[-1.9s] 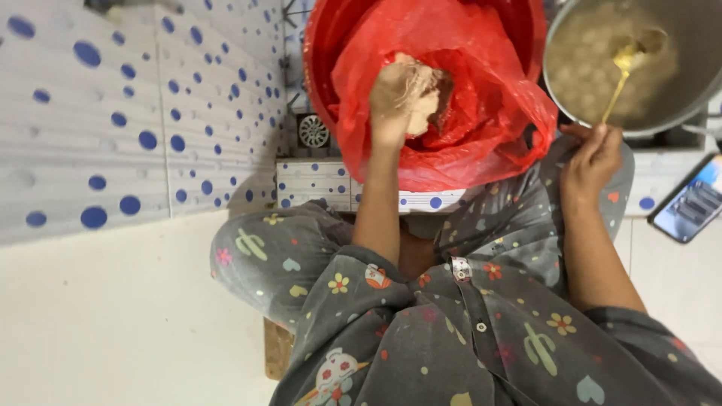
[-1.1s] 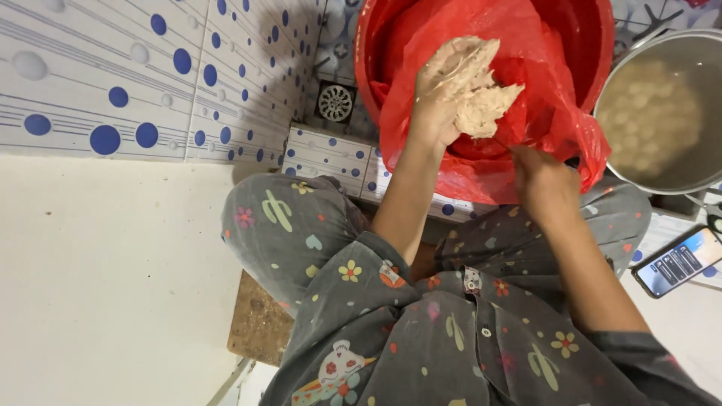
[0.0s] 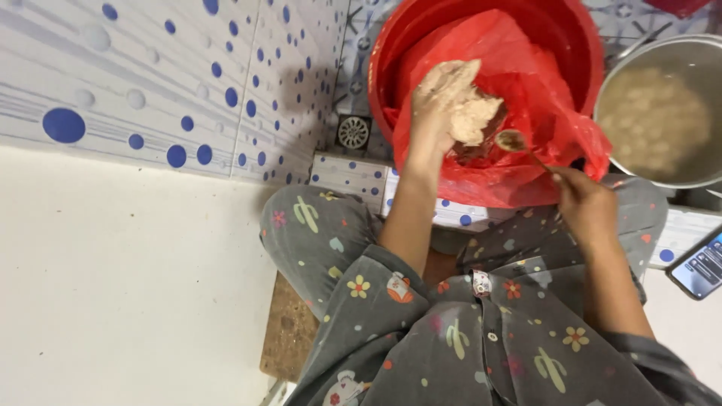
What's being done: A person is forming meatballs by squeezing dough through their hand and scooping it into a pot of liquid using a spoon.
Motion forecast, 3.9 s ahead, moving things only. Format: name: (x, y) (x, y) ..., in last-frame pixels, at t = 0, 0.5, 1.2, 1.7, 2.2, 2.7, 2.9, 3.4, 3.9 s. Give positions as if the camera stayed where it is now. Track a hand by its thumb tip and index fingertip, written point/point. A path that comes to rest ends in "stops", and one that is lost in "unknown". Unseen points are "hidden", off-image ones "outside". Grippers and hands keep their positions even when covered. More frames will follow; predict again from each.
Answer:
gold metal spoon: (528, 152) (598, 156) (609, 153) (616, 155) (602, 152) (601, 154) (602, 154) (604, 152) (613, 152)
lump of beige dough: (468, 107) (511, 91) (529, 99) (537, 101) (496, 113) (482, 116) (481, 115) (490, 105) (493, 102)
left hand: (476, 71)/(465, 63) (539, 61)/(521, 44) (534, 47)/(523, 71) (557, 68)/(543, 70) (501, 76)/(496, 59) (496, 94)/(491, 79) (500, 97)/(491, 88) (510, 79)/(508, 72) (518, 91)/(508, 87)
right hand: (556, 179)/(550, 169) (616, 194)/(615, 183) (628, 192)/(625, 179) (631, 193)/(628, 181) (620, 190)/(617, 179) (618, 194)/(616, 183) (617, 193)/(615, 183) (619, 191)/(618, 180) (627, 191)/(625, 181)

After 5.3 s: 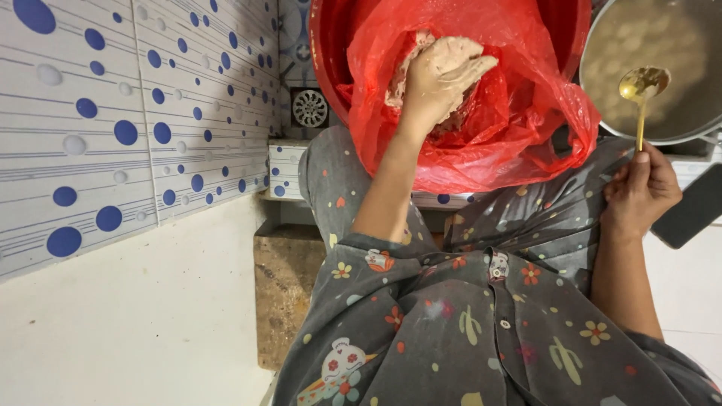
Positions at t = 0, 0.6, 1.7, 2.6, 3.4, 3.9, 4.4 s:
gold metal spoon: (642, 104) (641, 104) (624, 84) (503, 57) (691, 62) (698, 31) (719, 74)
lump of beige dough: (453, 70) (456, 71) (462, 66) (462, 77) (440, 81) (433, 76) (432, 83)
beige meatball: hidden (454, 49) hidden (463, 59) (676, 41) hidden hidden
left hand: (483, 75)/(479, 50) (491, 67)/(477, 61) (491, 50)/(485, 63) (503, 77)/(494, 64) (456, 76)/(449, 73) (449, 74)/(438, 84) (442, 92)/(441, 78)
right hand: (644, 152)/(640, 143) (643, 153)/(638, 143) (644, 136)/(638, 130) (549, 111)/(544, 94) (706, 98)/(691, 95) (698, 72)/(692, 55) (703, 126)/(693, 111)

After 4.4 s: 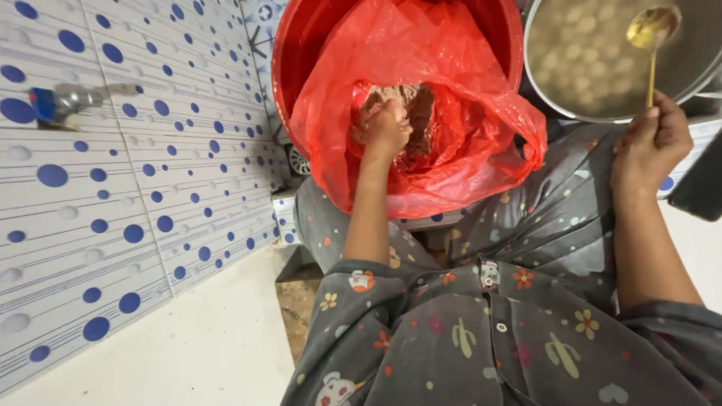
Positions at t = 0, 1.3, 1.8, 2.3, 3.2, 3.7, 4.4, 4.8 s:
lump of beige dough: (391, 120) (395, 126) (378, 144) (392, 133) (389, 138) (387, 140) (390, 136) (385, 142)
left hand: (403, 125)/(399, 113) (405, 139)/(404, 124) (328, 128)/(374, 102) (397, 107)/(389, 94) (392, 119)/(386, 106) (400, 125)/(377, 104) (404, 122)/(377, 94) (401, 126)/(378, 105)

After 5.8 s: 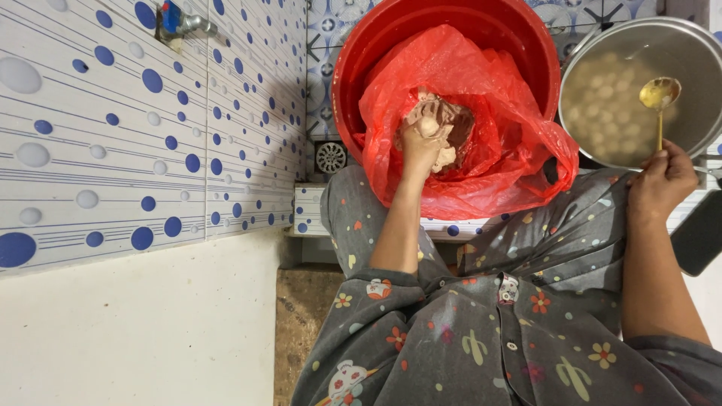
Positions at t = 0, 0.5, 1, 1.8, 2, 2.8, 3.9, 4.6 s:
gold metal spoon: (660, 109) (661, 110) (659, 109) (640, 100) (573, 97) (473, 113) (655, 100) hidden
lump of beige dough: (435, 142) (438, 139) (437, 142) (444, 146) (443, 140) (449, 148) (438, 135) (432, 137)
beige meatball: hidden hidden (429, 126) (436, 130) (438, 130) (443, 131) (638, 83) hidden
left hand: (453, 130)/(435, 108) (459, 134)/(445, 112) (458, 133)/(441, 115) (460, 137)/(455, 127) (461, 125)/(453, 127) (469, 137)/(464, 132) (452, 130)/(441, 141) (446, 135)/(434, 139)
right hand: (666, 151)/(656, 139) (667, 153)/(656, 141) (666, 153)/(655, 140) (650, 149)/(647, 137) (600, 141)/(597, 132) (514, 147)/(507, 135) (677, 130)/(664, 125) (706, 109)/(696, 100)

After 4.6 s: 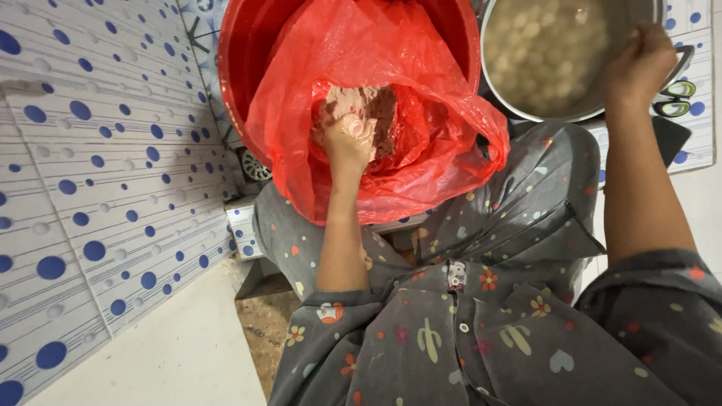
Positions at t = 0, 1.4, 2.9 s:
gold metal spoon: hidden (466, 129) (597, 72)
left hand: (370, 123)/(358, 132) (334, 123)/(331, 113) (356, 116)/(337, 103)
right hand: (639, 38)/(628, 28) (507, 158)/(494, 154) (602, 94)/(592, 85)

